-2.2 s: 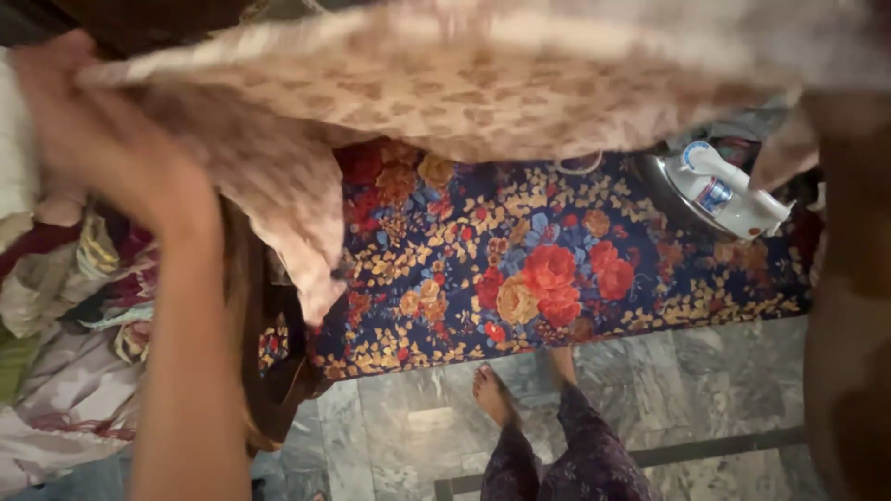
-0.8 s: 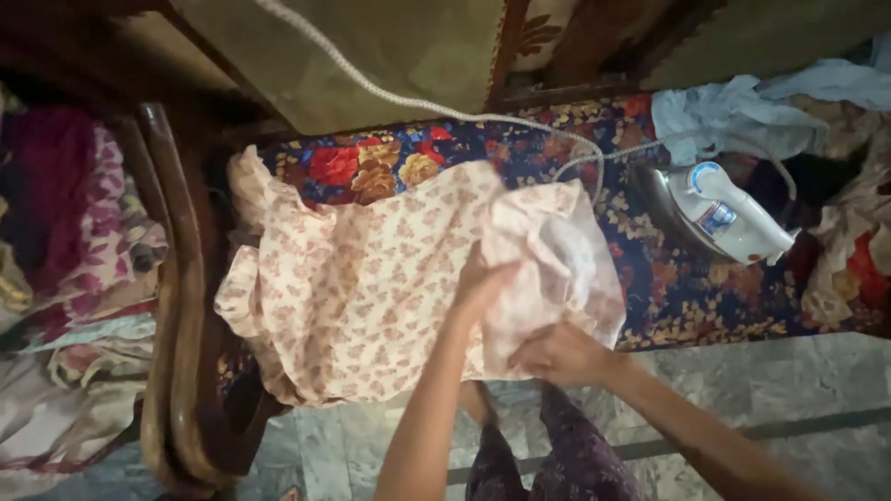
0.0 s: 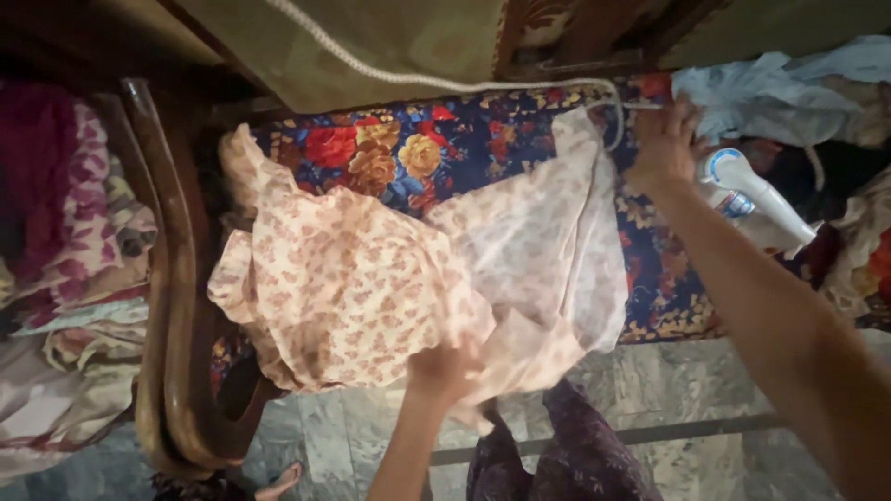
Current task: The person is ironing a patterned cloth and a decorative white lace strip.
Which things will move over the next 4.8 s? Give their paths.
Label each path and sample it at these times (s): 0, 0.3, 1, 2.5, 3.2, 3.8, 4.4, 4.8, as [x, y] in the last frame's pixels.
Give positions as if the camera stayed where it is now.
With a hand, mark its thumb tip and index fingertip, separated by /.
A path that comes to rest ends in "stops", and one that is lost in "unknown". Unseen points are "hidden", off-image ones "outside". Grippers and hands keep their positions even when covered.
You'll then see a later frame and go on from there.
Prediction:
cream and pink patterned cloth: [411, 278] [405, 276] [228, 345] [391, 251] [389, 238] [381, 241] [368, 233] [371, 234]
white and blue corded iron: [745, 206] [745, 206] [745, 206] [735, 185] [657, 225] [523, 186] [412, 143] [441, 160]
left hand: [478, 362]/[464, 333] [467, 301]/[436, 264] [98, 375]/[65, 351] [428, 190]/[432, 187] [419, 172]/[403, 167] [368, 170]/[371, 151] [351, 135]/[357, 104] [346, 150]/[347, 119]
right hand: [617, 169]/[638, 110] [532, 215]/[504, 186] [474, 363]/[470, 347] [681, 186]/[700, 124] [613, 258]/[634, 215] [482, 227]/[490, 182] [386, 177]/[398, 136] [401, 170]/[426, 146]

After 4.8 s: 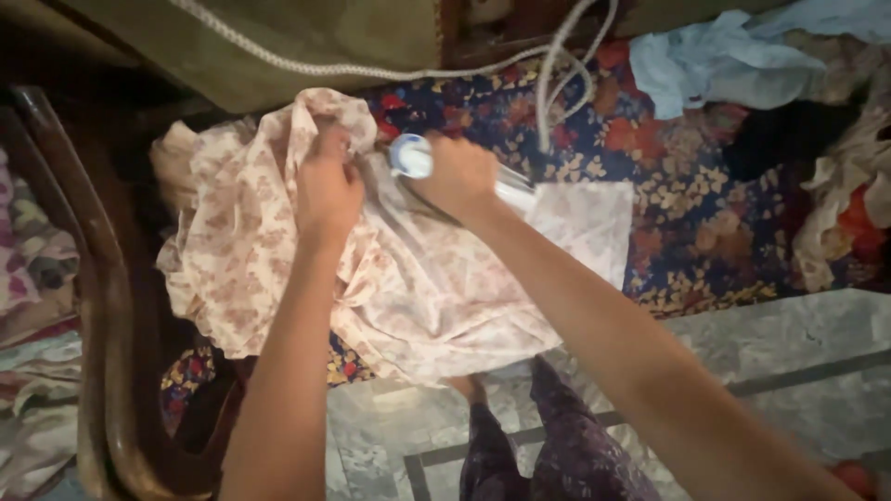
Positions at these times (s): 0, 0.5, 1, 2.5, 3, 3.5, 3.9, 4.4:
cream and pink patterned cloth: [376, 250] [378, 241] [398, 244] [121, 188] [146, 83] [109, 55] [337, 165] [354, 179]
white and blue corded iron: [452, 178] [700, 207] [740, 166] stops
left hand: [345, 164]/[345, 132] [424, 179]/[428, 148] [474, 251]/[482, 240] outside outside outside [302, 245]/[289, 230] [363, 284]/[353, 258]
right hand: [404, 182]/[429, 156] [645, 215]/[682, 176] [576, 190]/[574, 162] [362, 261]/[298, 178] outside outside [576, 171]/[581, 126] [563, 241]/[557, 204]

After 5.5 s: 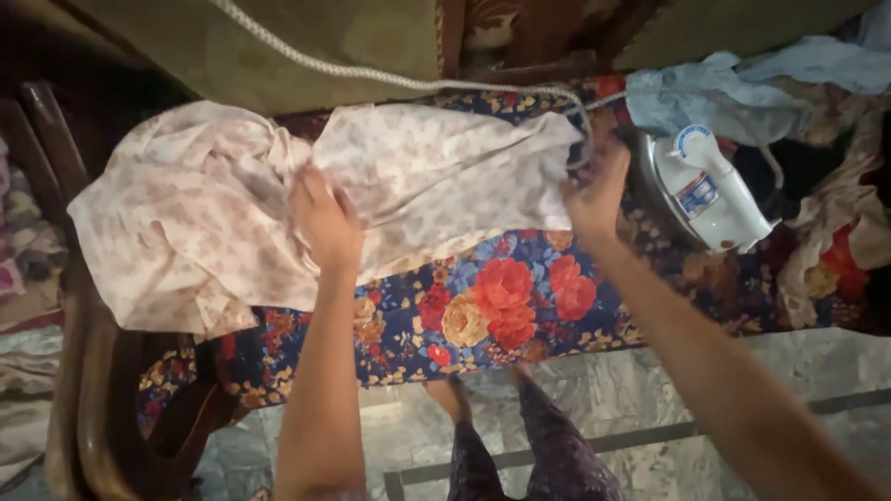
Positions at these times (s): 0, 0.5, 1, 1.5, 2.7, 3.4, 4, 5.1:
cream and pink patterned cloth: [320, 202] [315, 215] [307, 218] [304, 209] [293, 224] [300, 224] [314, 215] [317, 208]
white and blue corded iron: [699, 192] [699, 192] [699, 192] [679, 196] [569, 284] [464, 285] [373, 296] [442, 285]
left hand: [343, 194]/[327, 178] [336, 316]/[333, 294] [343, 320]/[339, 314] [349, 310]/[325, 303] [264, 329]/[264, 293] [240, 320]/[241, 297] [269, 318]/[266, 302] [307, 306]/[302, 315]
right hand: [563, 187]/[582, 163] [567, 250]/[559, 235] [565, 271]/[562, 263] [657, 140]/[682, 106] [586, 305]/[592, 263] [482, 300]/[486, 260] [391, 316]/[395, 278] [423, 309]/[432, 275]

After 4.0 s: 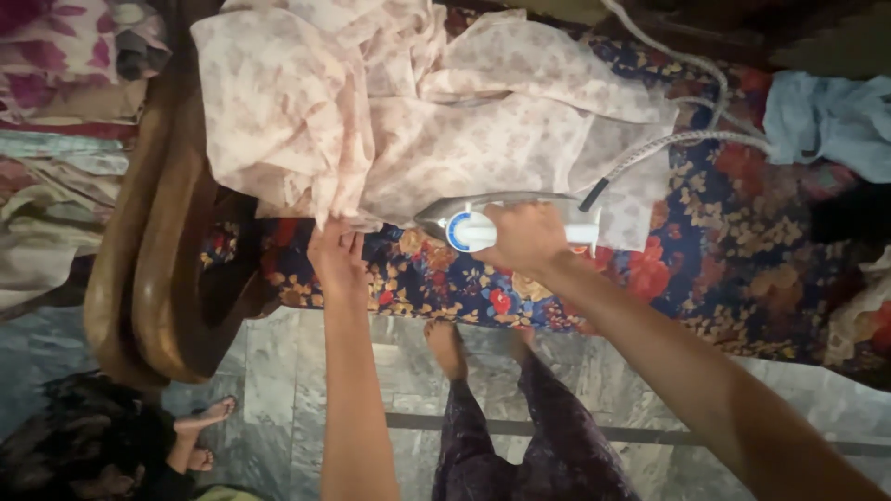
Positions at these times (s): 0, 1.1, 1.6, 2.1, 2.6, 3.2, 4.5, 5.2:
cream and pink patterned cloth: [411, 125] [415, 120] [422, 117] [418, 109] [412, 109] [355, 64] [312, 148] [312, 148]
white and blue corded iron: [504, 227] [552, 239] [704, 258] [584, 234] [603, 235] [837, 180] [873, 201] [873, 201]
white lace strip: hidden hidden hidden hidden hidden hidden [566, 212] [601, 223]
left hand: [340, 220]/[337, 202] [371, 220]/[360, 227] [323, 202]/[314, 187] [327, 207]/[323, 203] [313, 209]/[300, 203] [331, 141]/[302, 123] [402, 237]/[364, 172] [492, 222]/[465, 208]
right hand: [475, 255]/[488, 217] [506, 258]/[521, 227] [666, 273]/[699, 244] [534, 255]/[546, 216] [548, 257]/[565, 231] [748, 166]/[768, 126] [679, 269]/[685, 252] [689, 277]/[686, 258]

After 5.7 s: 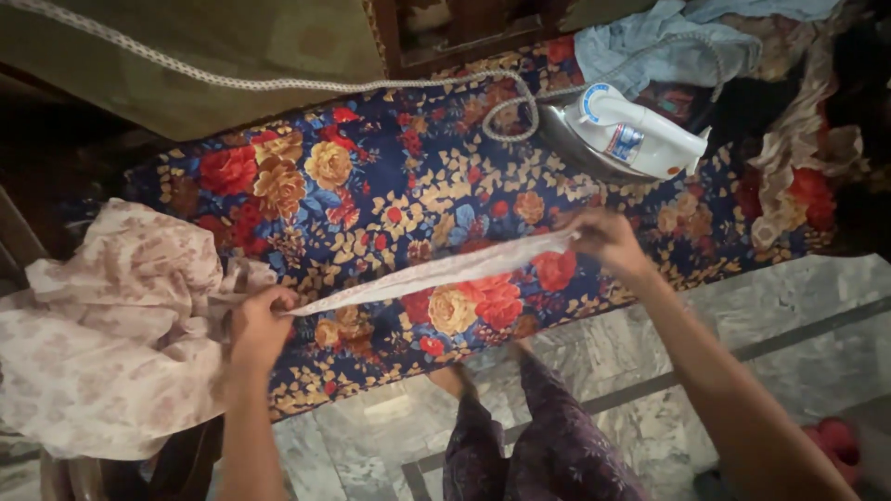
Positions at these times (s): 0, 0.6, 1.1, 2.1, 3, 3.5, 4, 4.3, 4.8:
white and blue corded iron: [622, 138] [622, 138] [622, 138] [592, 247] [547, 229] [494, 247] [607, 226] [576, 224] [456, 225]
white lace strip: [434, 273] [428, 263] [417, 254] [421, 262] [419, 253] [421, 244] [411, 234] [416, 244] [407, 243]
left hand: [288, 311]/[288, 301] [310, 304]/[278, 280] [473, 228]/[473, 216] [470, 249]/[464, 239] [305, 289]/[309, 276] [309, 266]/[298, 261] [275, 238]/[283, 236] [268, 231]/[286, 254] [283, 236]/[290, 251]
right hand: [571, 247]/[564, 230] [607, 180]/[613, 145] [590, 72]/[629, 78] [574, 273]/[591, 248] [553, 256]/[549, 222] [504, 276]/[513, 244] [605, 240]/[634, 211] [568, 252]/[602, 210] [464, 258]/[469, 216]

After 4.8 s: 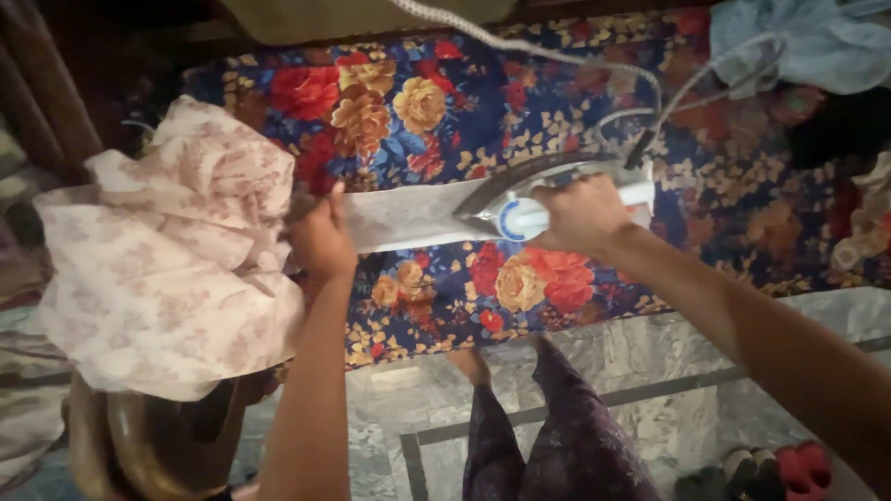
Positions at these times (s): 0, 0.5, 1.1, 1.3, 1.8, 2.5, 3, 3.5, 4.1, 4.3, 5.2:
white and blue corded iron: [554, 202] [458, 195] [371, 206] [393, 230] [608, 220] [658, 278] [635, 207] [449, 188] [381, 216] [400, 239] [732, 104]
white lace strip: [466, 213] [494, 204] [482, 213] [482, 213] [482, 213] [482, 213] [468, 213] [451, 204] [485, 206] [485, 206] [497, 207]
left hand: [339, 183]/[337, 200] [324, 194]/[309, 189] [272, 267]/[264, 243] [237, 292]/[229, 270] [374, 205]/[331, 183] [385, 208]/[337, 181] [327, 189]/[304, 181] [312, 175]/[306, 178] [205, 299]/[247, 259] [228, 276]/[260, 249] [376, 191]/[375, 181]
right hand: [524, 238]/[536, 196] [434, 235]/[429, 189] [329, 232]/[334, 210] [364, 270]/[367, 250] [568, 244]/[605, 210] [650, 305]/[644, 271] [604, 233]/[627, 192] [428, 235]/[407, 192] [324, 230]/[352, 207] [349, 265]/[377, 242] [698, 108]/[754, 62]

